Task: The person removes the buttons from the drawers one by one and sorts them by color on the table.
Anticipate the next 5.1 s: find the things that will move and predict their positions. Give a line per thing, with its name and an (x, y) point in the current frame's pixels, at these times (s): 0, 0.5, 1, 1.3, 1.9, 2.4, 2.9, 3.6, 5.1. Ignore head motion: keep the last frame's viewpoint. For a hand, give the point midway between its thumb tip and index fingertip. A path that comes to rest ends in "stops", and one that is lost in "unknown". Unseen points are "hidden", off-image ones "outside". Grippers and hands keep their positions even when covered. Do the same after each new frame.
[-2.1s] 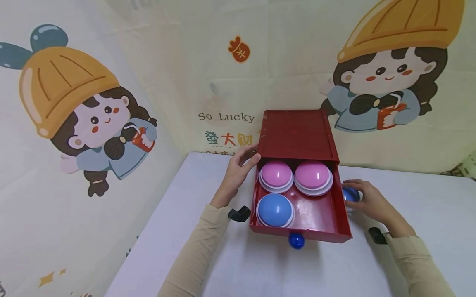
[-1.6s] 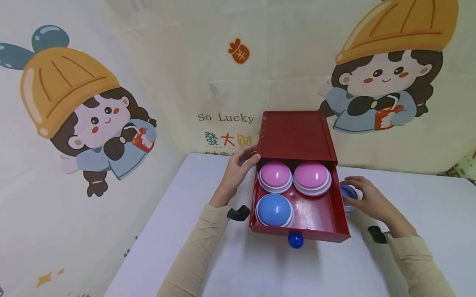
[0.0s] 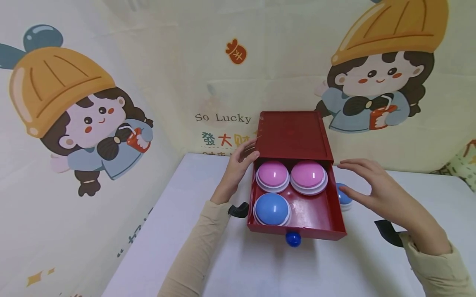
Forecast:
right hand: (342, 181) (335, 181) (325, 183) (318, 184) (303, 188) (290, 190) (282, 195) (270, 205) (268, 217)

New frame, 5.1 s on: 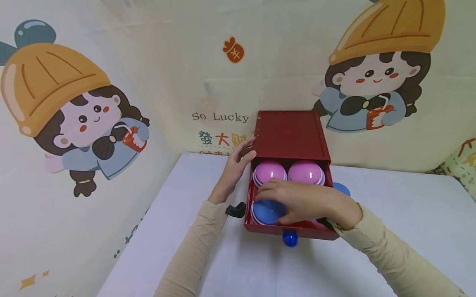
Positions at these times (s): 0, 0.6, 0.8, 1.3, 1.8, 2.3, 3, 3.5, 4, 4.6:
blue button with white base: (269, 210) (269, 209) (269, 208) (274, 204) (281, 201) (287, 198) (303, 190) (314, 187) (328, 185) (339, 183)
right hand: (266, 217) (266, 214) (266, 211) (270, 208) (278, 205) (286, 202) (304, 196) (317, 194) (330, 190) (343, 186)

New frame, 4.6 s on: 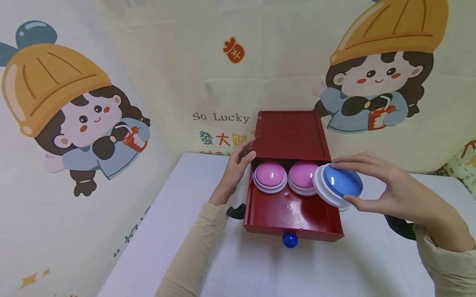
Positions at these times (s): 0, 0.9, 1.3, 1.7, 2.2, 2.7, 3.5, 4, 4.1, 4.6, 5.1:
blue button with white base: (338, 185) (353, 180) (358, 181) (360, 182) (365, 186) (368, 187) (375, 192) (374, 196) (374, 195) (372, 200) (370, 201)
right hand: (342, 187) (357, 180) (360, 180) (364, 180) (369, 183) (371, 186) (378, 190) (376, 195) (375, 195) (372, 200) (369, 201)

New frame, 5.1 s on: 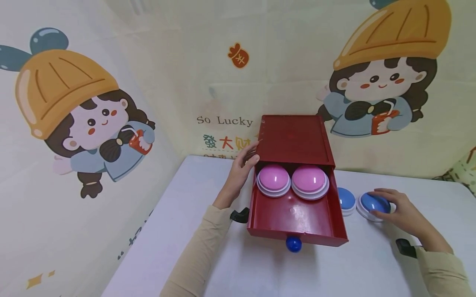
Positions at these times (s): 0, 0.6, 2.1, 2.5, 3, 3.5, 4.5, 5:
right hand: (373, 205) (373, 205) (362, 185) (358, 184) (345, 185) (330, 185) (308, 190) (305, 190)

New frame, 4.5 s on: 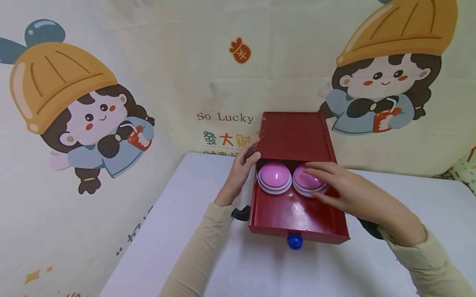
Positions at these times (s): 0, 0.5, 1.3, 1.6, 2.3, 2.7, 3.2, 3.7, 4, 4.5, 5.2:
pink button with white base: (311, 179) (311, 180) (311, 182) (310, 182) (310, 184) (311, 186) (315, 184) (322, 179) (337, 180) (353, 182) (365, 187)
right hand: (310, 188) (307, 188) (303, 188) (302, 188) (303, 190) (305, 191) (311, 193) (321, 192) (337, 192) (353, 194) (364, 195)

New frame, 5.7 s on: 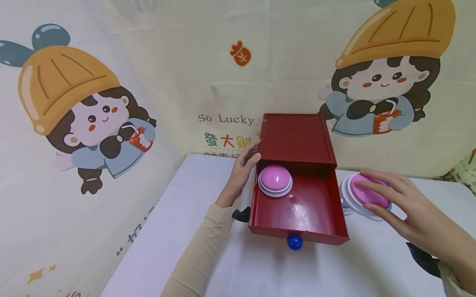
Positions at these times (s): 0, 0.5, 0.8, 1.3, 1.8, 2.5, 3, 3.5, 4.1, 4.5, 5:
pink button with white base: (367, 196) (366, 203) (365, 205) (364, 212) (362, 217) (357, 224) (355, 227) stops
right hand: (366, 203) (365, 210) (362, 213) (358, 216) (355, 221) (350, 224) (348, 228) (345, 230) stops

